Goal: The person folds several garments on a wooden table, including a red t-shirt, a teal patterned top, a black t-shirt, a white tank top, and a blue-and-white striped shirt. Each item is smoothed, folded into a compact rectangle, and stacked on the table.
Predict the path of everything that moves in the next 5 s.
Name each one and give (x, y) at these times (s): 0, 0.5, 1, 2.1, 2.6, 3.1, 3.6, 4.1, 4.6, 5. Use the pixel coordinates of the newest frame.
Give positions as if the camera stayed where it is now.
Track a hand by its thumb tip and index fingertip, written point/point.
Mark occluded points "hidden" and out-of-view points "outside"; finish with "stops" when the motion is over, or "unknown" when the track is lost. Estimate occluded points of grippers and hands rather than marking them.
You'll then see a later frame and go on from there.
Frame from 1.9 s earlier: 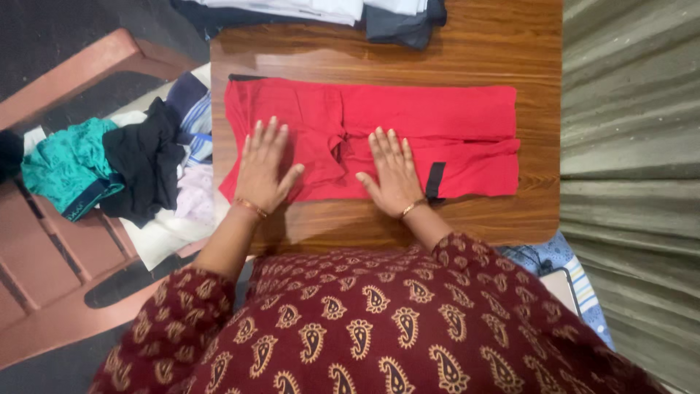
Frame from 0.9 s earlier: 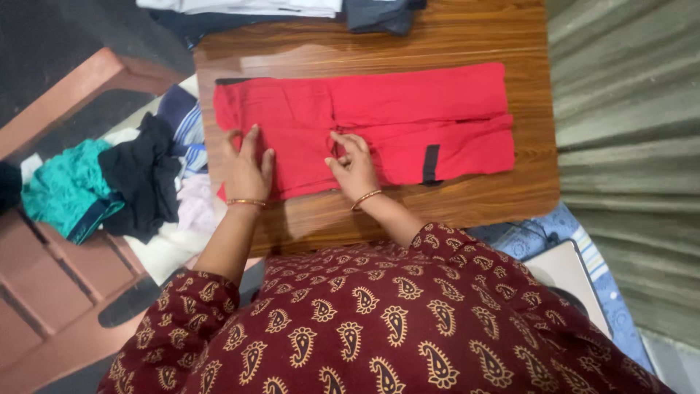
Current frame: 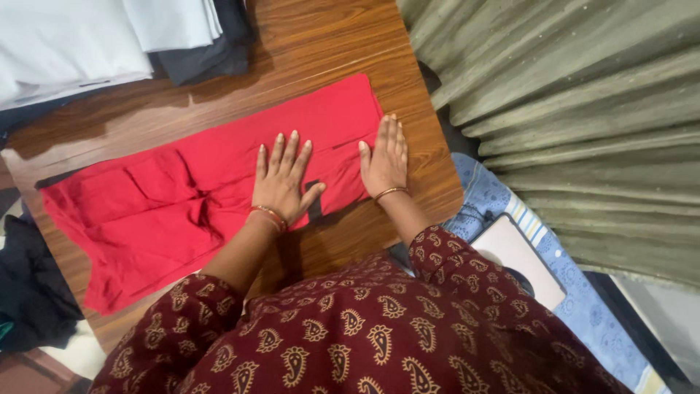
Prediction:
red t-shirt with black trim: (224, 186) (238, 176) (195, 191) (191, 199) (196, 177) (187, 218) (192, 202) (171, 209) outside outside
left hand: (322, 185)/(306, 142) (303, 181)/(299, 141) (269, 210)/(261, 177) (168, 195)/(117, 159) (155, 170)/(176, 184) (147, 187)/(201, 182) (14, 197)/(106, 199) (86, 236)/(72, 213) outside outside
right hand: (362, 142)/(387, 115) (361, 127)/(357, 111) (161, 211)/(154, 159) (238, 194)/(246, 155) (259, 160)/(279, 136) (240, 246)/(210, 256) (277, 206)/(286, 183) (231, 227)/(232, 197) (150, 63)/(184, 7) (140, 187)/(146, 143)

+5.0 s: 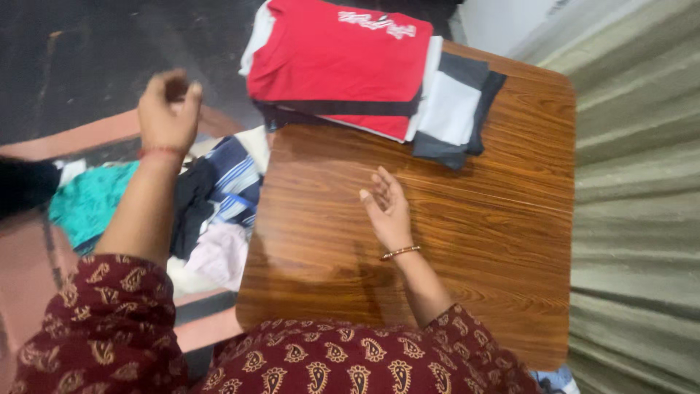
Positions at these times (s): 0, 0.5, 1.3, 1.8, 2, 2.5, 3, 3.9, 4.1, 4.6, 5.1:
teal patterned boxer briefs: (90, 200) (90, 200) (96, 190) (61, 185) (34, 189) (337, 175) (512, 179) (434, 212) (432, 206) (460, 188) (412, 231)
left hand: (197, 88)/(181, 77) (69, 213)/(59, 209) (119, 242)/(124, 233) (20, 183)/(23, 174) (6, 174)/(6, 146) (273, 110)/(305, 118) (446, 104)/(460, 105) (406, 176)/(394, 165) (456, 159)/(455, 153) (460, 278)/(476, 258) (380, 208)/(366, 203)
right hand: (363, 195)/(381, 169) (211, 199)/(217, 162) (92, 256)/(86, 216) (98, 255)/(96, 211) (110, 243)/(117, 196) (406, 189)/(417, 179) (609, 250)/(626, 217) (440, 260)/(456, 245) (445, 251)/(461, 239) (481, 265)/(488, 249) (457, 239)/(461, 235)

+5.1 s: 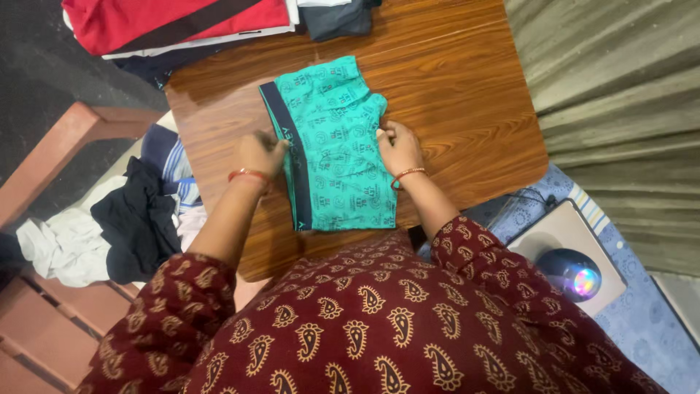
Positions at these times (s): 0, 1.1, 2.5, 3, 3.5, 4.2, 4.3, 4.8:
teal patterned boxer briefs: (334, 148) (324, 145) (315, 147) (325, 140) (362, 140) (355, 37) outside outside
left hand: (286, 142)/(273, 143) (280, 139)/(263, 129) (273, 160)/(247, 149) (307, 133)/(291, 113) (380, 144)/(357, 110) (361, 37)/(354, 20) outside outside
right hand: (380, 132)/(385, 126) (371, 131)/(382, 123) (343, 182)/(346, 155) (338, 152)/(351, 111) (385, 135)/(391, 119) (408, 65)/(411, 46) (408, 47)/(410, 25) (386, 70)/(390, 40)

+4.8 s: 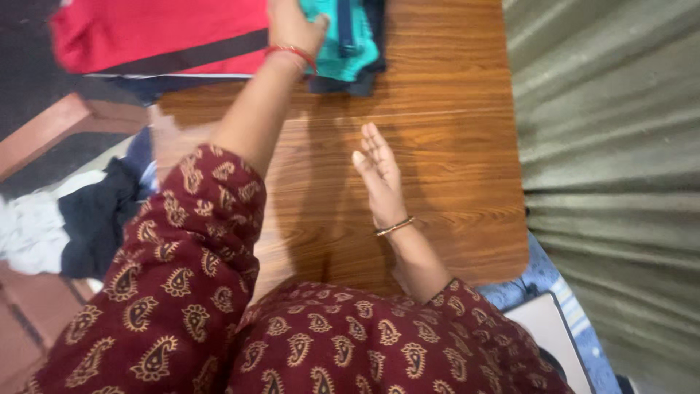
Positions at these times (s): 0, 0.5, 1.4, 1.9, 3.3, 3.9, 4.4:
teal patterned boxer briefs: (341, 38) (378, 44) stops
black shorts: (96, 217) (96, 217) (111, 243) (30, 295) (369, 221) (370, 211) (337, 129)
left hand: (324, 17)/outside (143, 213)/(111, 195) (102, 256)/(85, 244) outside/(17, 251) (367, 192)/(377, 178) (297, 178)/(326, 147) (157, 29)/(146, 21)
right hand: (358, 157)/(371, 126) (192, 224)/(187, 186) (53, 326)/(43, 293) (91, 295)/(94, 258) (380, 254)/(388, 232) (487, 201)/(483, 198) (469, 188)/(475, 174)

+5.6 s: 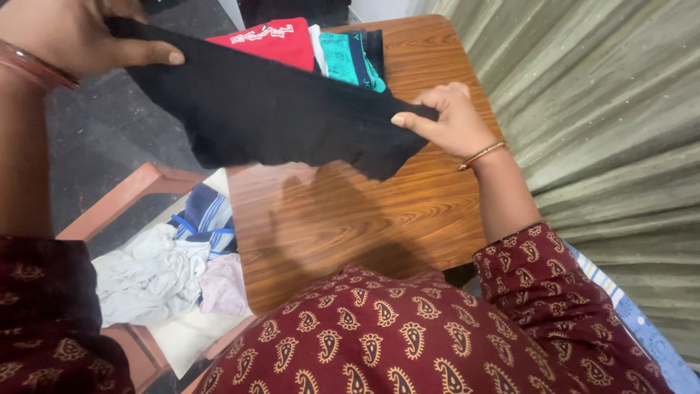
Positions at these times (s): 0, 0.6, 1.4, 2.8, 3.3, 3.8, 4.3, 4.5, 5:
black shorts: (284, 109) (301, 108) (348, 134) (316, 150) (329, 145) (336, 204) (331, 214) (329, 216) (325, 215)
left hand: (174, 58)/(136, 29) (141, 74)/(111, 58) (334, 108)/(336, 81) (208, 126)/(198, 102) (246, 189)/(255, 173) (275, 205)/(279, 193) (284, 176)/(268, 189) (282, 178)/(267, 191) (277, 180)/(259, 176)
right hand: (399, 120)/(413, 118) (450, 72)/(472, 69) (346, 100)/(358, 46) (421, 136)/(428, 134) (403, 179)/(402, 175) (378, 217)/(380, 206) (340, 197)/(362, 158) (336, 201)/(360, 158) (333, 203)/(359, 161)

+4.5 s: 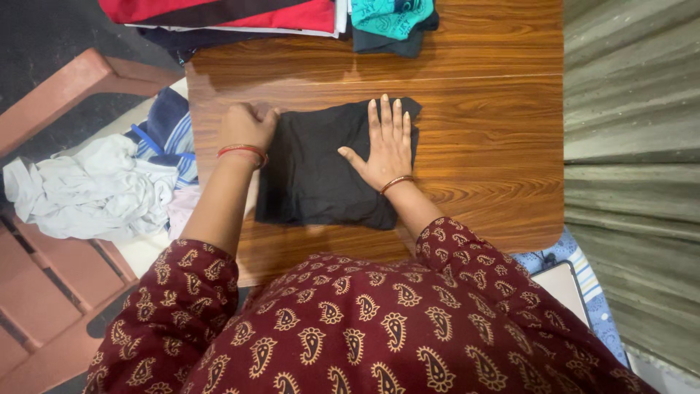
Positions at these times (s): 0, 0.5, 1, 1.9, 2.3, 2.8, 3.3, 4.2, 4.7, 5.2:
black shorts: (328, 164) (324, 165) (333, 152) (348, 146) (371, 135) (354, 158) (362, 82) (364, 4) (390, 3) (390, 3)
left hand: (276, 109)/(256, 122) (269, 114)/(248, 105) (315, 166)/(282, 125) (330, 135)/(303, 97) (374, 137)/(354, 96) (352, 162)/(345, 155) (353, 92)/(359, 50) outside (235, 27)/outside (8, 217)/outside
right hand: (339, 149)/(376, 100) (336, 152)/(373, 103) (361, 162)/(393, 123) (350, 186)/(372, 145) (407, 164)/(430, 140) (369, 166)/(371, 155) (382, 105)/(391, 71) outside (228, 84)/outside (37, 254)/outside

